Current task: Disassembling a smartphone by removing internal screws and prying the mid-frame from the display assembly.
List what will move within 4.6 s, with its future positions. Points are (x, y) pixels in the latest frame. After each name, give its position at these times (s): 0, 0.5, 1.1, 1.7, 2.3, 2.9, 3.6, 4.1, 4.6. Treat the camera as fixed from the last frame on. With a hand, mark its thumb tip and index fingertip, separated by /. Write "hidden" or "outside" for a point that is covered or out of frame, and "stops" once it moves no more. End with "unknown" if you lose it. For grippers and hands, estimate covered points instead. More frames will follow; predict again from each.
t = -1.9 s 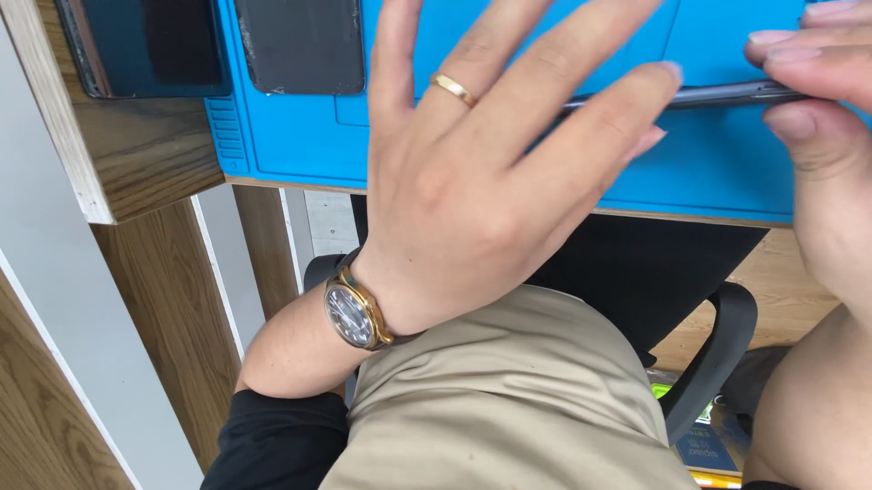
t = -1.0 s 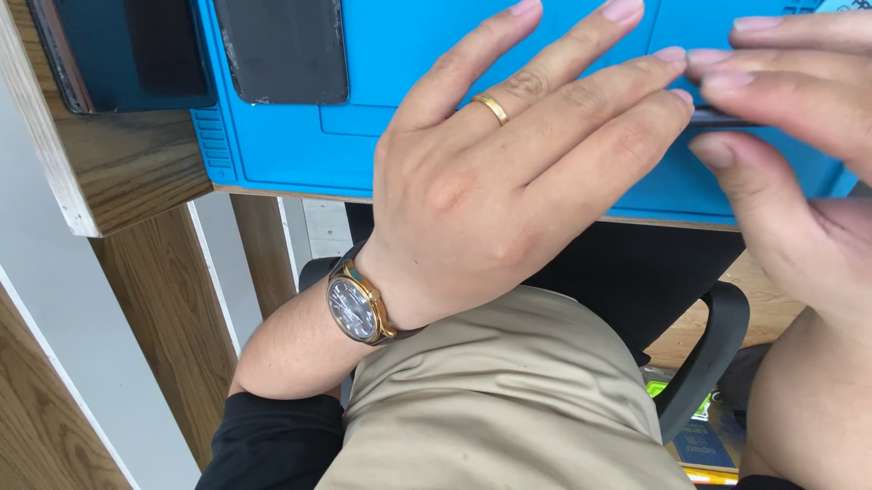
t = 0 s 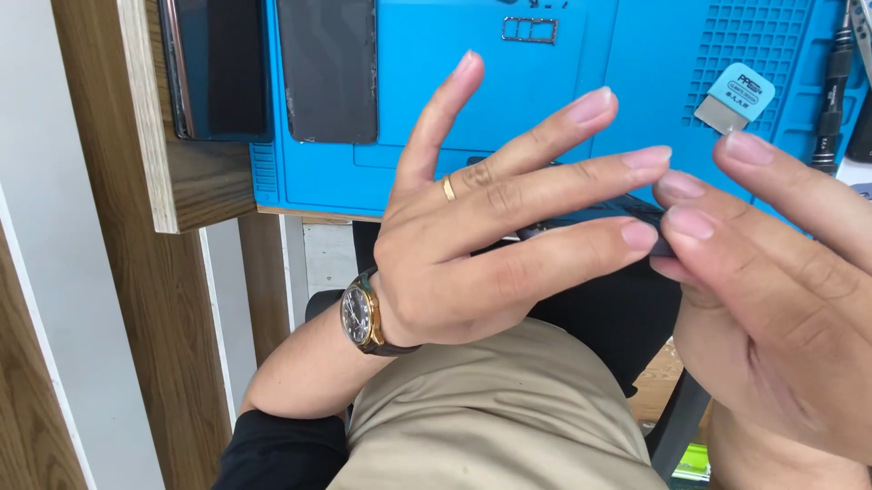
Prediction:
black smartphone with back cover removed: (620, 214) (467, 161) (517, 165) (526, 162) (570, 182) (463, 85) (528, 161) (523, 156) (523, 156)
black precision screwdriver: (834, 95) hidden hidden hidden hidden (856, 60) outside outside outside
left hand: (603, 224)/(647, 227) (390, 171)/(399, 127) (380, 221)/(494, 138) (429, 140)/(530, 170) (412, 159)/(596, 104) (508, 206)/outside (542, 203)/(571, 103) (455, 164)/(444, 112) (488, 132)/(470, 75)
right hand: (689, 222)/(677, 228) (547, 166)/(537, 164) (551, 290)/(555, 263) (517, 300)/(550, 281) (683, 242)/(592, 248) (865, 74)/(850, 70) outside outside outside

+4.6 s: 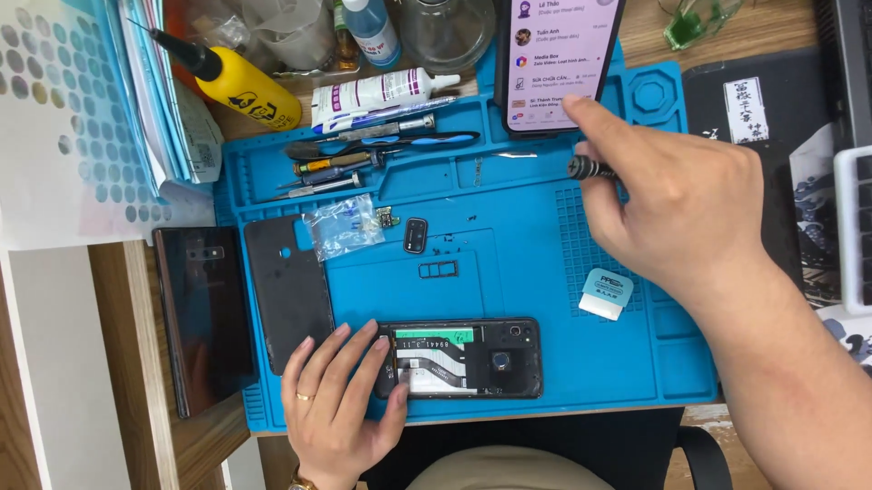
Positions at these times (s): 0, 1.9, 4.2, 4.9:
black precision screwdriver: (589, 167) (598, 239) (438, 326) (421, 341)
left hand: (405, 382)/(385, 342) (367, 371)/(360, 334) (329, 420)/(338, 410) (327, 413)/(337, 401)
right hand: (610, 158)/(576, 103) (597, 223)/(595, 244) (420, 332)/(444, 341) (415, 352)/(432, 332)

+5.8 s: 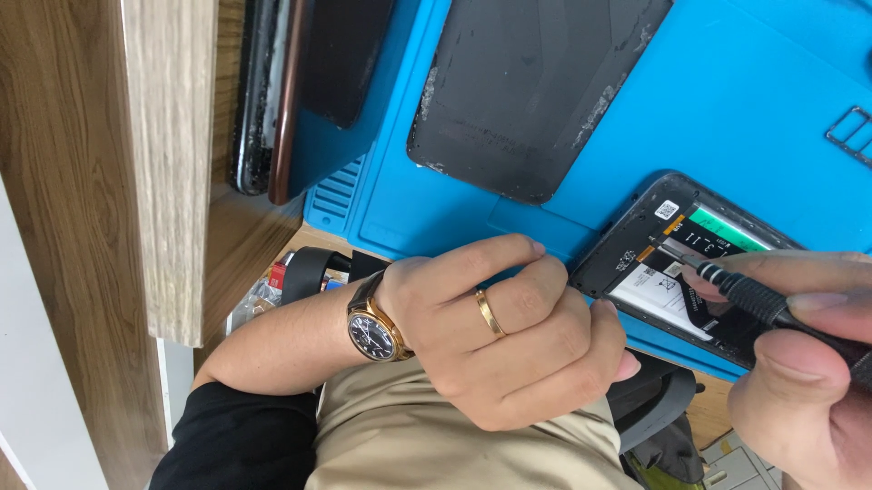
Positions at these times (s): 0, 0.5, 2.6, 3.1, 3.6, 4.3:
black precision screwdriver: (777, 310) (786, 311) hidden hidden outside (751, 322)
left hand: (639, 378)/(618, 316) (631, 356)/(623, 302) (677, 364)/(697, 247) (673, 360)/(692, 244) (652, 358)/(665, 251) (620, 339)/(626, 266)
right hand: (757, 358)/(790, 295) (746, 317)/(760, 257) unknown

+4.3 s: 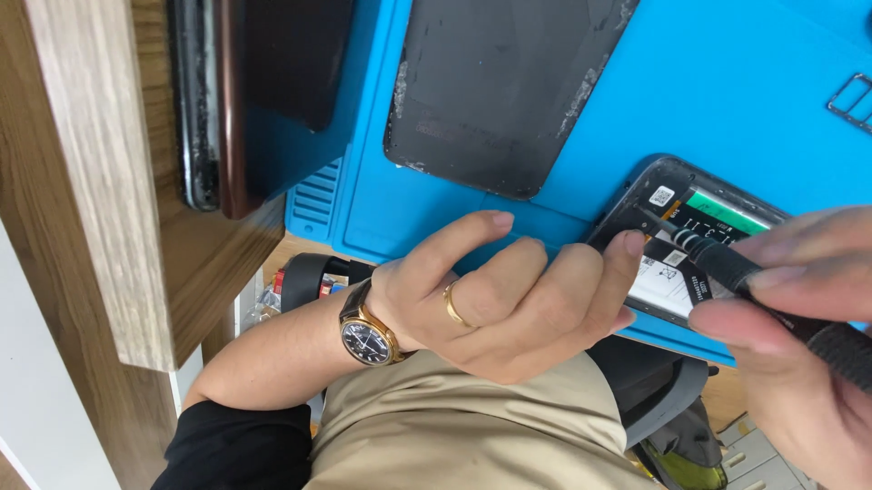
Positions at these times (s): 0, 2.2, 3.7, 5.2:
black smartphone with back cover removed: (708, 252) (708, 252) (708, 252) (759, 259)
black precision screwdriver: (770, 295) (821, 238) hidden hidden
left hand: (633, 319)/(635, 243) (647, 345)/(652, 267) (603, 344)/(591, 318) (827, 327)/(826, 321)
right hand: (715, 314)/(762, 277) (815, 300)/(810, 253) (709, 283)/(715, 178) unknown

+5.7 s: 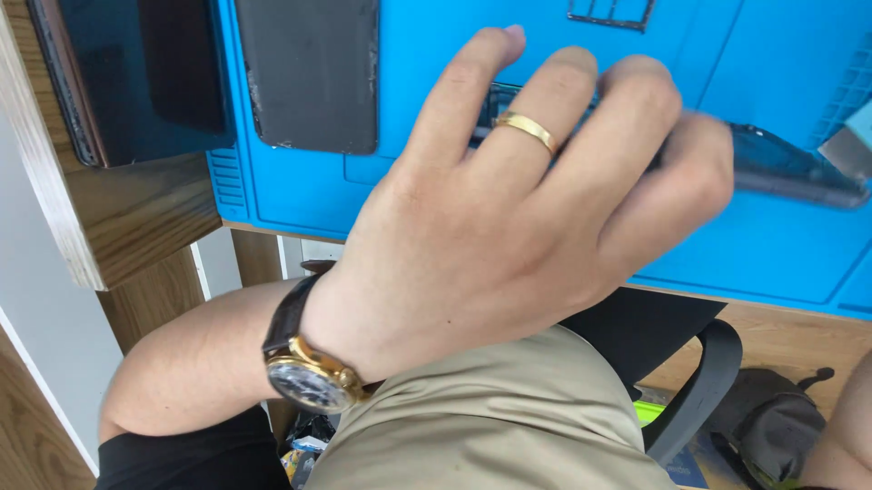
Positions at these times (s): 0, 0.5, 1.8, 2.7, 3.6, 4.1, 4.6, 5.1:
black smartphone with back cover removed: (681, 150) (764, 97) (568, 207) stops
black precision screwdriver: hidden hidden outside outside (736, 260) (710, 259) (736, 255) (721, 262)
left hand: (657, 149)/(662, 149) outside (649, 263)/(646, 264) (610, 250)/(631, 214) (553, 244)/(565, 200) (548, 241)/(564, 194) (579, 242)/(587, 192) (562, 238)/(582, 188)

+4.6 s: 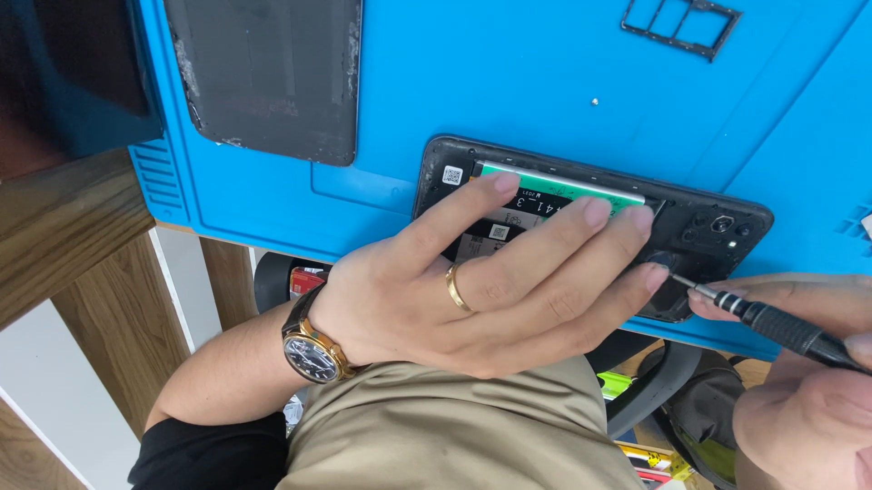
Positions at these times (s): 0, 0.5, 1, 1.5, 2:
black precision screwdriver: (804, 338) (786, 346) (772, 349) (719, 339) (774, 360)
left hand: (623, 310)/(653, 257) (611, 316)/(645, 248) (609, 330)/(639, 251) (624, 350)/(644, 279) (556, 387)/(577, 303)
right hand: (821, 340)/(713, 293) (783, 349)/(824, 342) (736, 371)/(787, 339) (688, 445)/(699, 316) (732, 427)/(757, 352)

